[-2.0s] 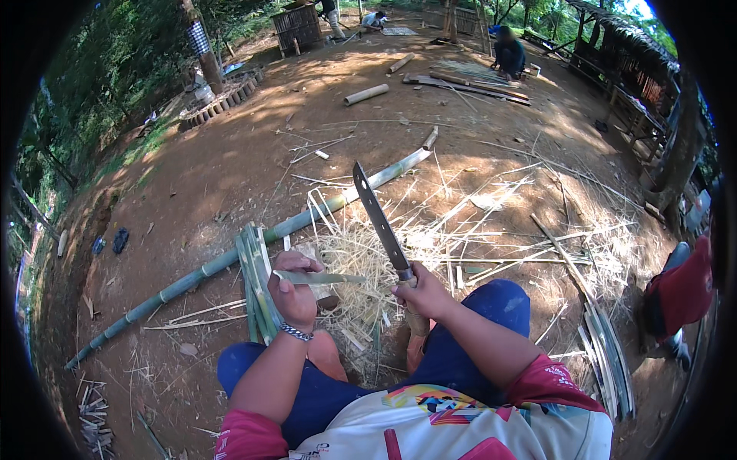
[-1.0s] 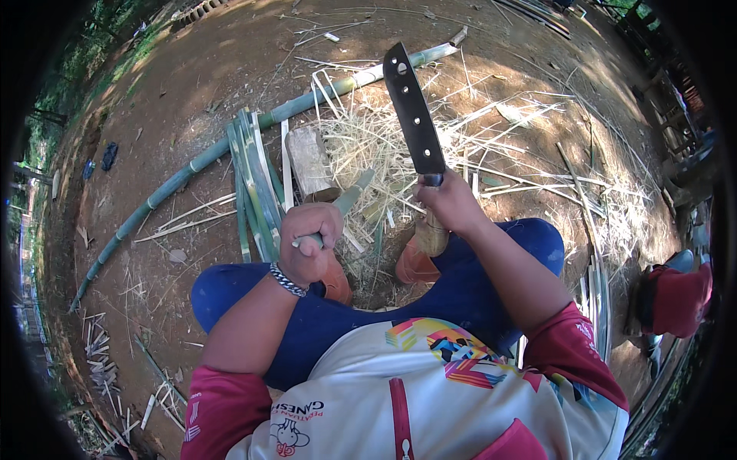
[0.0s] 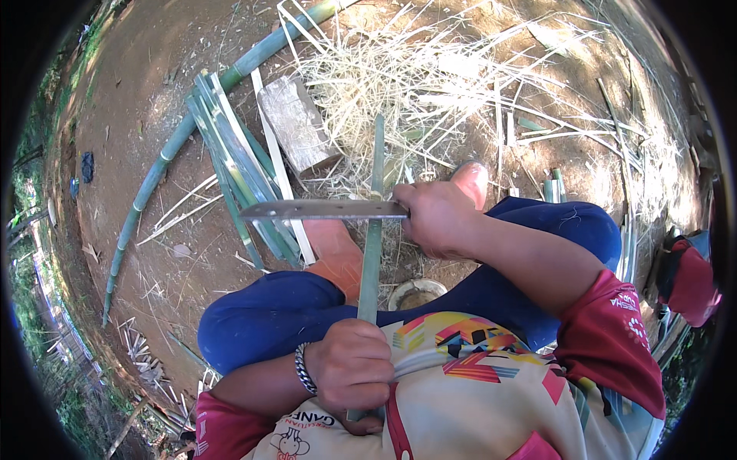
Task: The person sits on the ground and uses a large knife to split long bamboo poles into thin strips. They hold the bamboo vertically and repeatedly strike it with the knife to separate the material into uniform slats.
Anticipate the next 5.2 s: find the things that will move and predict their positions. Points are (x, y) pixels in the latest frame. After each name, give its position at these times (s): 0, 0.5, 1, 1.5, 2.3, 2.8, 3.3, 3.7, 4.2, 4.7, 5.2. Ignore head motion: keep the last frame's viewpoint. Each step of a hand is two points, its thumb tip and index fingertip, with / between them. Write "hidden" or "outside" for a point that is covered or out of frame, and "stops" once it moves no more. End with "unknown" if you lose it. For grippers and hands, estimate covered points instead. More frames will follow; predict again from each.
large knife with perforated blade: (351, 209) (357, 195) (354, 203) (354, 210) (352, 200) (350, 207) (349, 210) (351, 206) (349, 208) (353, 203) (350, 196)
flat green bamboo strip: (372, 253) (371, 242) (372, 246) (375, 247) (363, 243) (364, 242) (364, 244) (364, 242) (362, 243) (363, 242) (347, 236)
left hand: (387, 416)/(367, 387) (385, 412)/(362, 387) (387, 415)/(366, 389) (392, 414)/(372, 390) (371, 414)/(359, 389) (373, 420)/(367, 390) (373, 422)/(362, 392) (367, 426)/(360, 392) (363, 428)/(359, 392) (362, 425)/(362, 392) (367, 377)/(364, 366)

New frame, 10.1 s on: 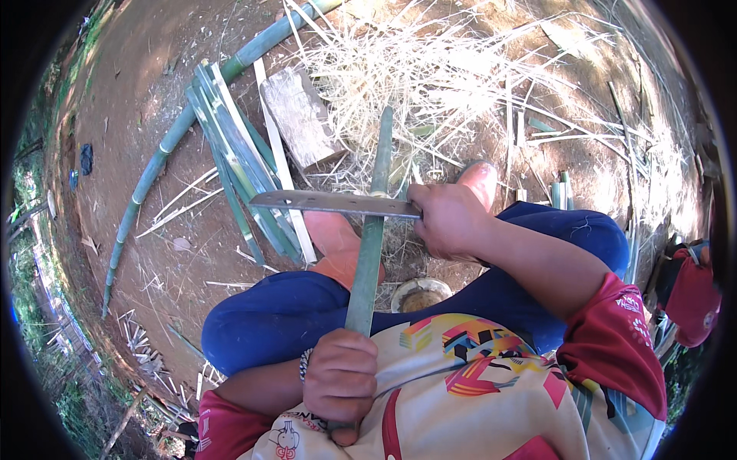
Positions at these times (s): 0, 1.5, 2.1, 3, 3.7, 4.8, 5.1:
large knife with perforated blade: (359, 205) (363, 195) (364, 200) (363, 199) (363, 199) (382, 162) (388, 147)
right hand: (424, 219)/(425, 205) (426, 219)/(428, 203) (425, 220)/(428, 203) (425, 221)/(427, 203) (424, 219)/(426, 201) (433, 194)/(436, 183) (437, 187)/(439, 176)

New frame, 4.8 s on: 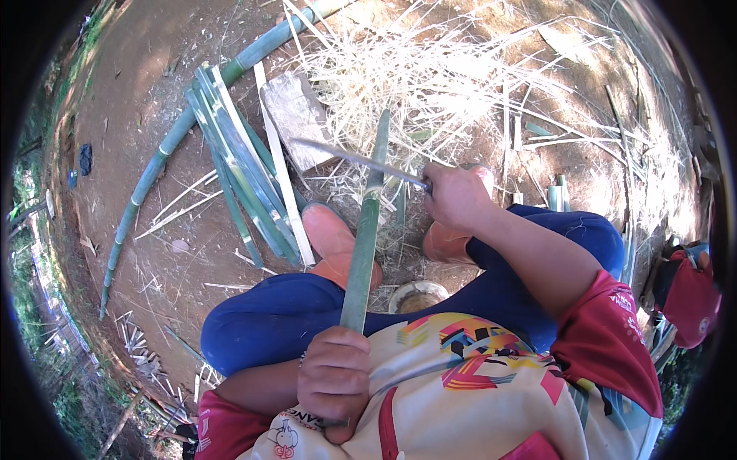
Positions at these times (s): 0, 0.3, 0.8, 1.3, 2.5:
large knife with perforated blade: (380, 167) (386, 151) (408, 144) (404, 145) (353, 197)
flat green bamboo strip: (364, 248) (368, 254) (360, 300) (271, 312) (361, 317)
left hand: (344, 442)/(359, 397) (354, 442)/(362, 395) (329, 453)/(357, 376) (190, 376)/(246, 317) (304, 408)/(330, 365)
right hand: (430, 197)/(433, 187) (434, 191)/(436, 180) (450, 188)/(452, 177) (444, 194)/(448, 181) (411, 212)/(408, 201)

